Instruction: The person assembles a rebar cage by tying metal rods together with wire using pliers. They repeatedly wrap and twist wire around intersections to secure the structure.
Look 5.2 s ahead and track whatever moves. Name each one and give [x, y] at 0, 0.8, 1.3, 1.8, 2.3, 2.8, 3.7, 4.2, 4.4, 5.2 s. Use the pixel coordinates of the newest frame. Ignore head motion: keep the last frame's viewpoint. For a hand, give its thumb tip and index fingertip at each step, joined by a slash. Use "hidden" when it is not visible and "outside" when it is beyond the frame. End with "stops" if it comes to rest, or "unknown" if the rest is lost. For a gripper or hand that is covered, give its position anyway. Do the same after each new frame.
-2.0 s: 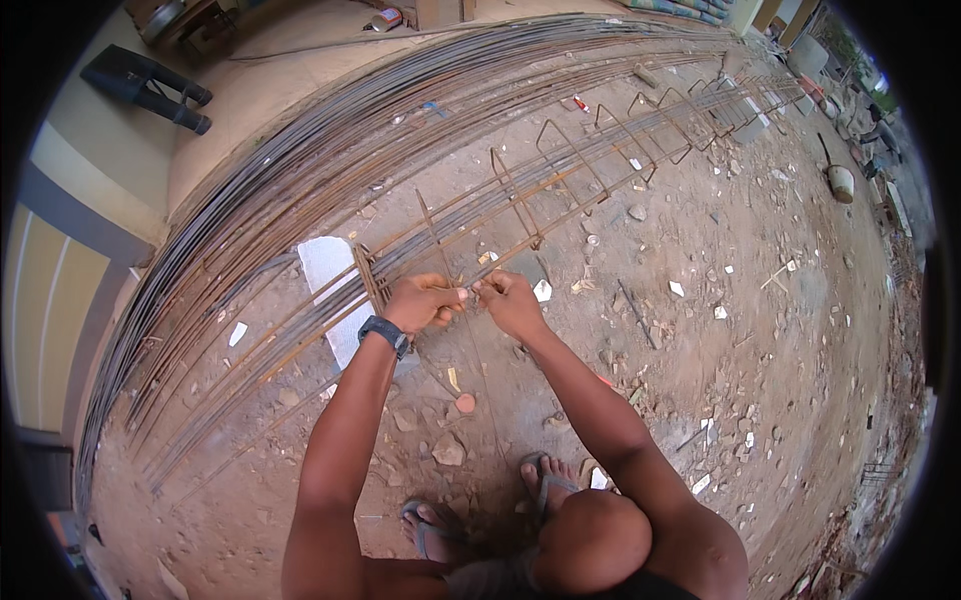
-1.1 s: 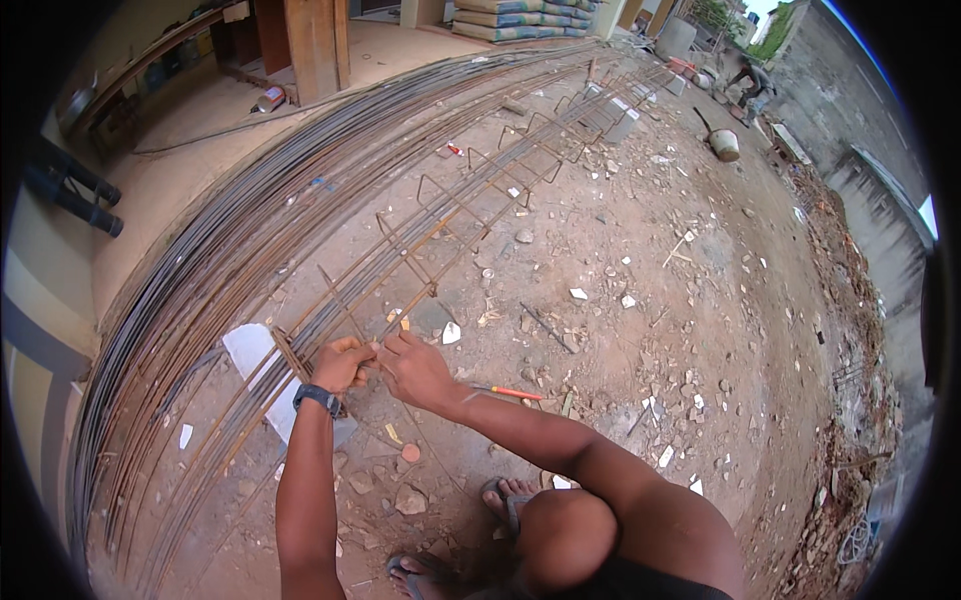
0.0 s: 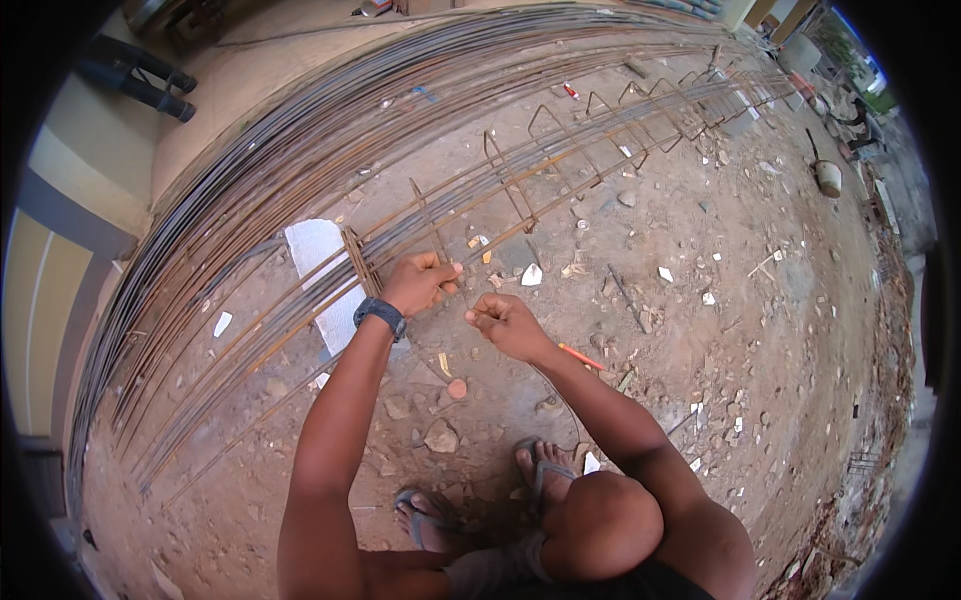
orange-handled pliers: [568, 355] [568, 355] [549, 361] [544, 355] [503, 320] [490, 320] [514, 268] [503, 332] [512, 317] [501, 334]
thin tie wire: [466, 304] [479, 312] [482, 315] [482, 311] [474, 312] [475, 317] [465, 280] [474, 315] [455, 287] [463, 296]
left hand: [459, 266]/[452, 279] [456, 267]/[450, 272] [460, 268]/[446, 268] [461, 265]/[448, 265] [461, 266]/[442, 264] [460, 265]/[442, 264] [457, 256]/[444, 266] [458, 258]/[444, 265] [458, 261]/[445, 267] [464, 276]/[475, 286]
right hand: [468, 317]/[475, 325] [515, 301]/[511, 322] [559, 373]/[573, 356] [549, 381]/[567, 365] [515, 348]/[516, 351] [506, 348]/[510, 328] [556, 268]/[546, 251] [519, 371]/[517, 362] [534, 360]/[545, 348] [501, 385]/[528, 378]

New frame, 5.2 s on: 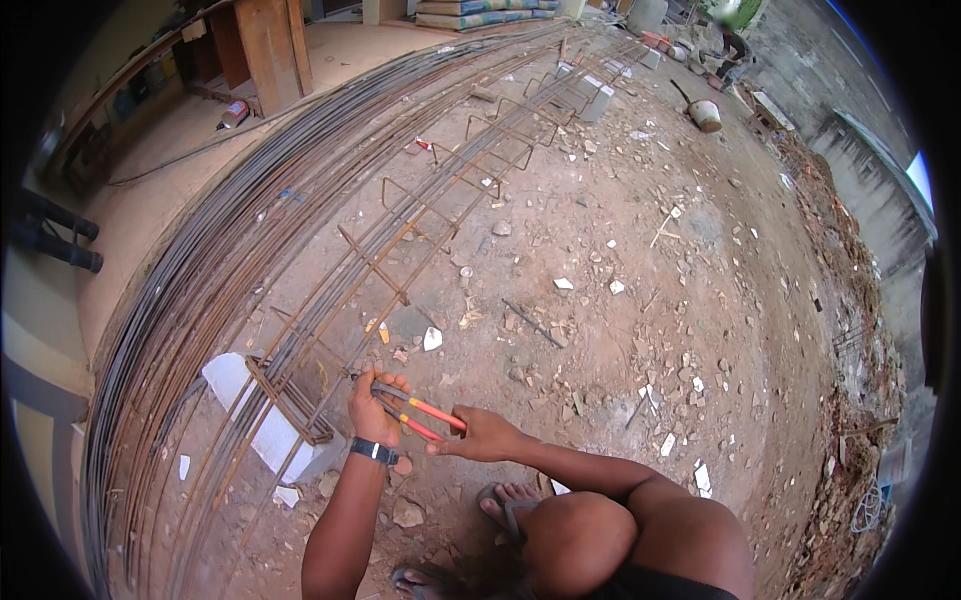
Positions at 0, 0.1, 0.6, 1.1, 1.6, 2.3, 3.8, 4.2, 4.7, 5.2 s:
orange-handled pliers: [408, 409] [406, 410] [396, 404] [406, 408] [405, 428] [420, 429] [402, 483] stops
white concrete block: [263, 417] [263, 417] [263, 417] [263, 417] [263, 417] [263, 417] [268, 418] [282, 425] [243, 436] [247, 447]
rectangular rebar stirrup: [284, 400] [284, 400] [284, 400] [284, 400] [284, 400] [282, 419] [264, 403] stops
long rebar cage: [381, 262] [381, 262] [381, 262] [381, 262] [381, 262] [381, 262] [355, 284] stops
left hand: [364, 366]/[377, 372] [362, 368]/[377, 375] [366, 363]/[379, 380] [372, 368]/[387, 385] [320, 428]/[302, 422] [276, 408]/[279, 407] [221, 364]/[209, 359] [232, 367]/[222, 383] [331, 464]/[278, 418] [318, 501]/[282, 449]
right hand: [431, 452]/[459, 435] [431, 453]/[454, 406] [417, 441]/[420, 432] [427, 434]/[427, 410] [420, 455]/[409, 450] [445, 446]/[455, 452] [245, 388]/[266, 399] stops

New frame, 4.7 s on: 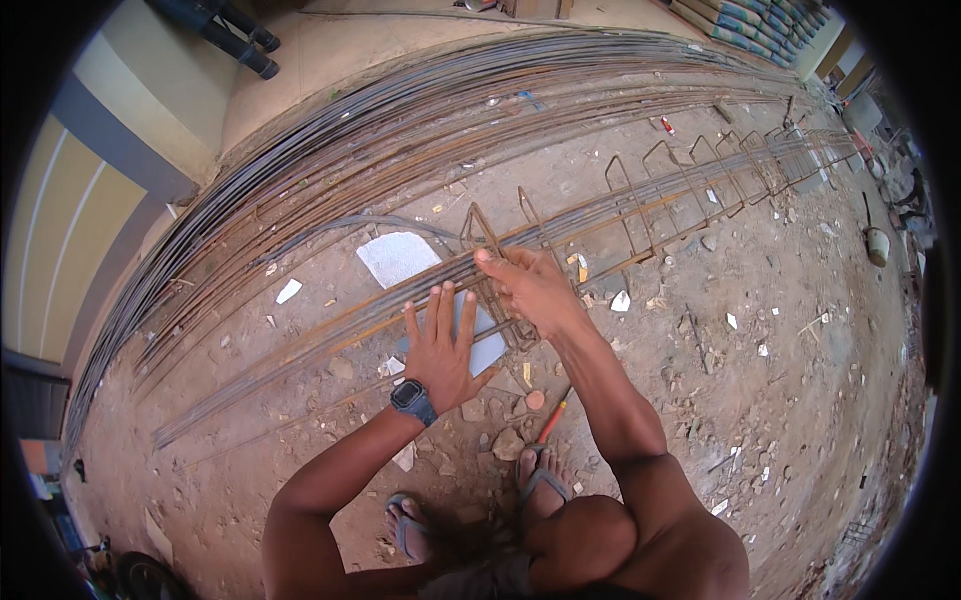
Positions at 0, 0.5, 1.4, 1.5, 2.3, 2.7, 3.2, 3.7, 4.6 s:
rectangular rebar stirrup: [491, 276] [491, 277] [487, 281] [489, 280] [467, 286] [468, 281] [467, 284] [369, 318] [339, 348]
rectangular rebar stirrup: [500, 273] [501, 274] [499, 281] [500, 280] [492, 273] [487, 274] [498, 270] [505, 248] [465, 295]
left hand: [491, 365]/[472, 294] [448, 393]/[449, 325] [483, 253]/[498, 275] [484, 254]/[498, 275] [459, 251]/[474, 265] [474, 251]/[482, 261] [458, 237]/[477, 249] [325, 266]/[350, 274] [319, 310]/[335, 312]
right hand: [479, 252]/[489, 272] [479, 248]/[488, 271] [494, 261]/[481, 274] [495, 265]/[480, 275] [490, 248]/[481, 272] [492, 264]/[502, 275] [496, 240]/[486, 267] [506, 212]/[501, 241] [461, 278]/[462, 298]

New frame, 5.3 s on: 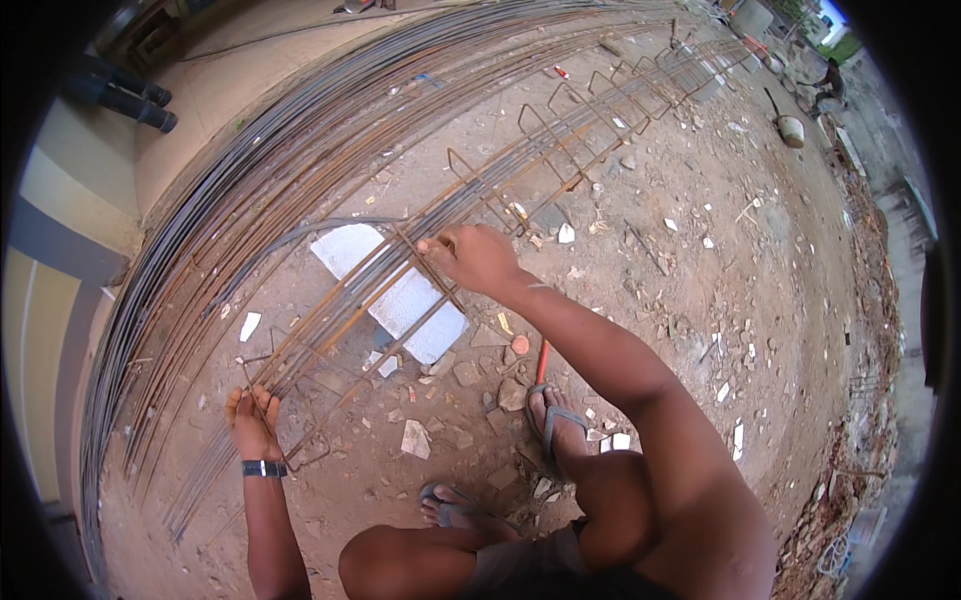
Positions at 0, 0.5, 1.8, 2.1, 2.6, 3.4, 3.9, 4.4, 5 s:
thin tie wire: hidden [565, 282] [564, 297] [506, 333] [490, 329] [466, 315] [463, 292] [452, 280] [469, 309]
rectangular rebar stirrup: [276, 412] [262, 422] [330, 380] [315, 382] stops
rectangular rebar stirrup: [426, 267] [423, 269] [423, 269] [421, 266] [409, 255] [414, 256] [414, 250] [412, 244] [420, 242]
left hand: [242, 388]/[245, 387] [229, 382]/[220, 360] [320, 342]/[318, 315] [460, 322]/[439, 299] [454, 291]/[435, 277] [459, 289]/[423, 273] [455, 286]/[435, 284] [449, 292]/[436, 288] [460, 293]/[456, 275]
right hand: [430, 244]/[452, 252] [572, 275]/[577, 278] [596, 316]/[589, 311] [540, 357]/[528, 358] [513, 355]/[502, 354] [472, 312]/[461, 314] [469, 300]/[467, 289] [464, 281]/[460, 279] [483, 288]/[472, 287]

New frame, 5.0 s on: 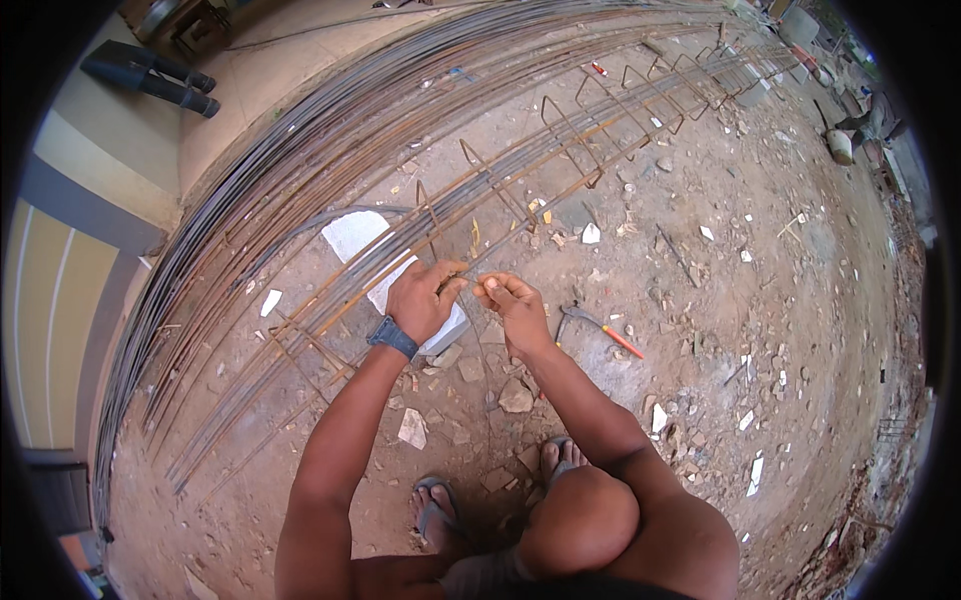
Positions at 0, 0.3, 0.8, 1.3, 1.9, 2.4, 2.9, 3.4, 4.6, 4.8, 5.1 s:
orange-handled pliers: [586, 327] [586, 327] [586, 327] [586, 327] [586, 327] [586, 327] [586, 327] [586, 327] [613, 303] [600, 275] [530, 324]
thin tie wire: [471, 303] [471, 287] [465, 278] [457, 278] [438, 266] [458, 290] [468, 316] [482, 288] [492, 326] stops
rectangular rebar stirrup: [431, 232] [428, 232] [423, 234] [419, 233] [425, 227] [425, 236] [421, 233] [415, 236] [415, 243] stops
left hand: [463, 285]/[460, 266] [459, 285]/[457, 267] [459, 281]/[445, 252] [459, 277]/[440, 247] [459, 274]/[443, 240] [469, 282]/[467, 272] stops
right hand: [488, 282]/[479, 281] [482, 279]/[476, 284] [462, 272]/[455, 270] [464, 273]/[455, 259] [466, 254]/[469, 253] [482, 286]/[480, 284] [476, 321]/[474, 319] [488, 282]/[494, 288] [609, 276]/[601, 278] [585, 296]/[591, 286] [539, 351]/[534, 343]

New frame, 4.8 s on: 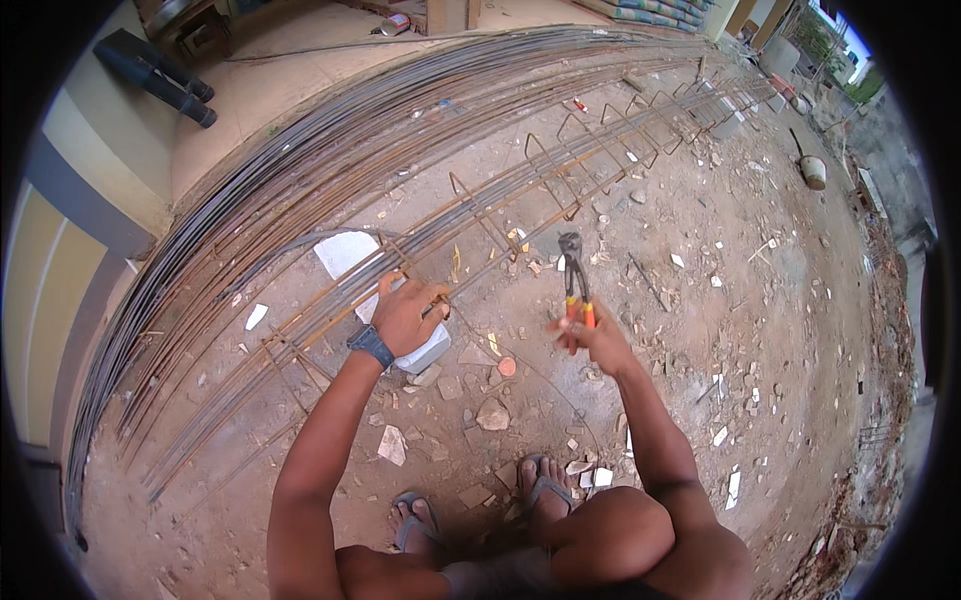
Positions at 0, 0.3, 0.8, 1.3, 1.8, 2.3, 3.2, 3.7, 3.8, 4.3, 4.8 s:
orange-handled pliers: [577, 297] [508, 344] [499, 337] [499, 338] [499, 339] [511, 324] [509, 349] [492, 342] [485, 345] [460, 377] [484, 360]
thin tie wire: [483, 345] [483, 345] [464, 318] [458, 312] [453, 314] [449, 309] [425, 310] [450, 310] [451, 311] [471, 343] [493, 375]
rectangular rebar stirrup: [402, 264] [404, 265] [410, 265] [411, 266] [409, 268] [406, 266] [408, 263] [406, 263] [403, 262] [425, 276] [425, 276]
long rebar cage: [491, 208] [489, 209] [490, 210] [491, 211] [488, 212] [486, 209] [485, 206] [493, 212] [500, 209] [528, 201] [528, 201]
left hand: [444, 312]/[445, 296] [448, 302]/[447, 294] [447, 310]/[451, 291] [442, 311]/[447, 293] [440, 312]/[446, 294] [440, 310]/[447, 292] [445, 312]/[453, 291] [440, 312]/[445, 289] [440, 313]/[443, 287] [432, 361]/[435, 361] [458, 360]/[467, 366]
right hand: [562, 318]/[568, 309] [517, 370]/[512, 363] [511, 364]/[507, 345] [516, 368]/[511, 344] [514, 366]/[511, 339] [545, 352]/[543, 320] [527, 392]/[524, 378] [505, 371]/[517, 370] [490, 374]/[499, 391] [474, 419]/[474, 383] [494, 398]/[505, 377]

